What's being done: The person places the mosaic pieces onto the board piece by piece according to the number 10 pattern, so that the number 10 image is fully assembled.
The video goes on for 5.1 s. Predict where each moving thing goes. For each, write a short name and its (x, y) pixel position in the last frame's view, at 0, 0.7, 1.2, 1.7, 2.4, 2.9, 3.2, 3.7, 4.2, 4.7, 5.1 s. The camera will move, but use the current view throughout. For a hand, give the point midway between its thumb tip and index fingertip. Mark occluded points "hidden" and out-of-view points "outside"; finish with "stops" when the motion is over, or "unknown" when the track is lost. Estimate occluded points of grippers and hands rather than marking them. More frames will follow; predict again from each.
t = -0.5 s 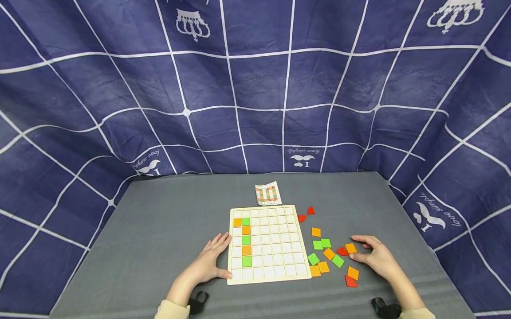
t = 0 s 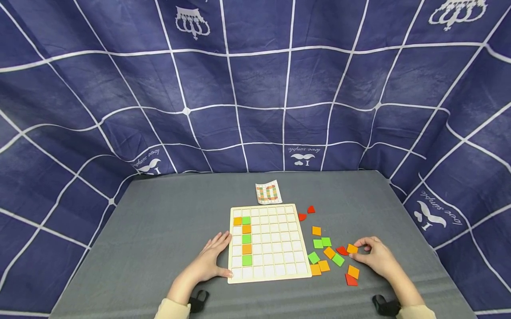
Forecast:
orange square tile: (352, 249) (344, 239) (302, 233) (247, 249) (237, 260) stops
right hand: (352, 255) (342, 245) (301, 239) (244, 256) (232, 267) (234, 259) (262, 235) (314, 228) (349, 248) (353, 265) (353, 276)

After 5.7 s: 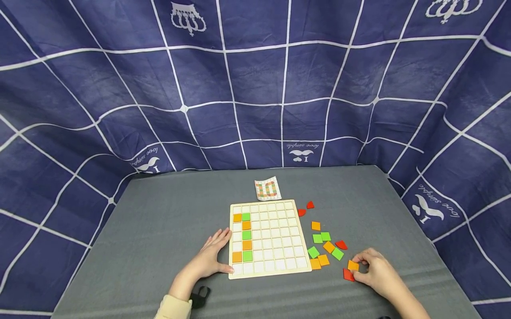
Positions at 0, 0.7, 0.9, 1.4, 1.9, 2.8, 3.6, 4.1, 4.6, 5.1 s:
orange square tile: (353, 266) (313, 237) (295, 235) (262, 246) (257, 255) stops
right hand: (353, 274) (311, 244) (292, 242) (258, 251) (255, 259) (257, 251) (296, 215) (296, 216) (301, 220) (306, 222)

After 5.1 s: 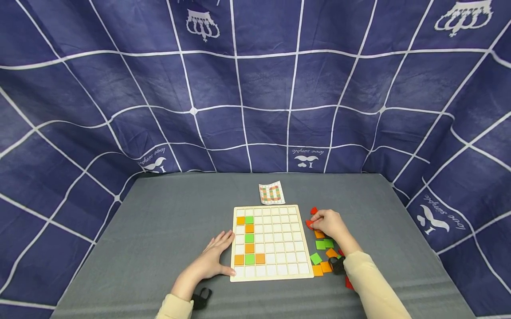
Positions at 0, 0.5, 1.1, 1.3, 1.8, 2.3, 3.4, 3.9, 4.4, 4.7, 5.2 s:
red quarter-circle tile: (310, 223) (309, 218) (274, 214) (270, 217) stops
green square tile: (329, 244) (329, 244) (329, 244) (329, 244) (329, 244) (329, 244) hidden (329, 244) (329, 243) (319, 229) (283, 218)
right hand: (309, 228) (306, 217) (270, 217) (265, 219) (264, 221) (269, 218) (321, 243) (326, 250) (329, 247) (317, 233) (280, 221)

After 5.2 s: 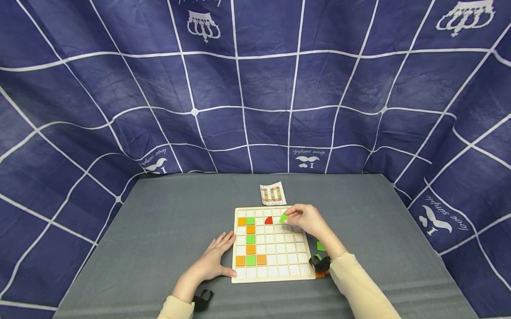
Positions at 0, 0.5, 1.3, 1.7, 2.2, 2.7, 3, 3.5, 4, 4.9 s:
green square tile: (284, 219) (269, 225) stops
orange square tile: (321, 235) (321, 235) (321, 235) (321, 235) (321, 235) (321, 235) (321, 235) (322, 235) (324, 230) (281, 227)
right hand: (281, 221) (265, 227) (264, 230) (270, 225) (302, 210) (318, 229) (319, 236) (321, 242) (323, 236) (279, 232)

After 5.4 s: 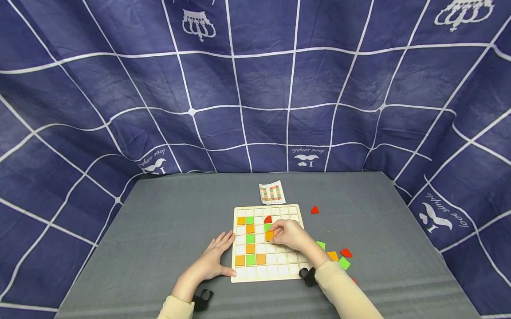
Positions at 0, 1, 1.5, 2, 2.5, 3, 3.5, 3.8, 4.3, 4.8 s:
green square tile: (344, 263) (344, 263) (344, 263) (344, 263) (344, 263) (343, 262) (347, 263) (349, 261) (347, 249) (315, 234)
right hand: (266, 241) (269, 238) (307, 229) (329, 246) (329, 259) (337, 270) (342, 271) (342, 270) (340, 254) (309, 239)

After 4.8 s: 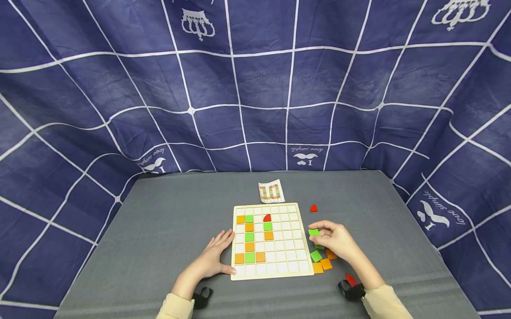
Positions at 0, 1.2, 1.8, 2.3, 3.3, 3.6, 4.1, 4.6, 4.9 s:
green square tile: (314, 232) (270, 246) stops
red quarter-circle tile: (347, 252) (347, 252) (347, 252) (347, 252) (347, 252) (348, 253) (347, 251) (333, 243) (314, 238)
right hand: (308, 237) (264, 251) (265, 250) (291, 233) (349, 260) (350, 260) (347, 260) (330, 250) (309, 244)

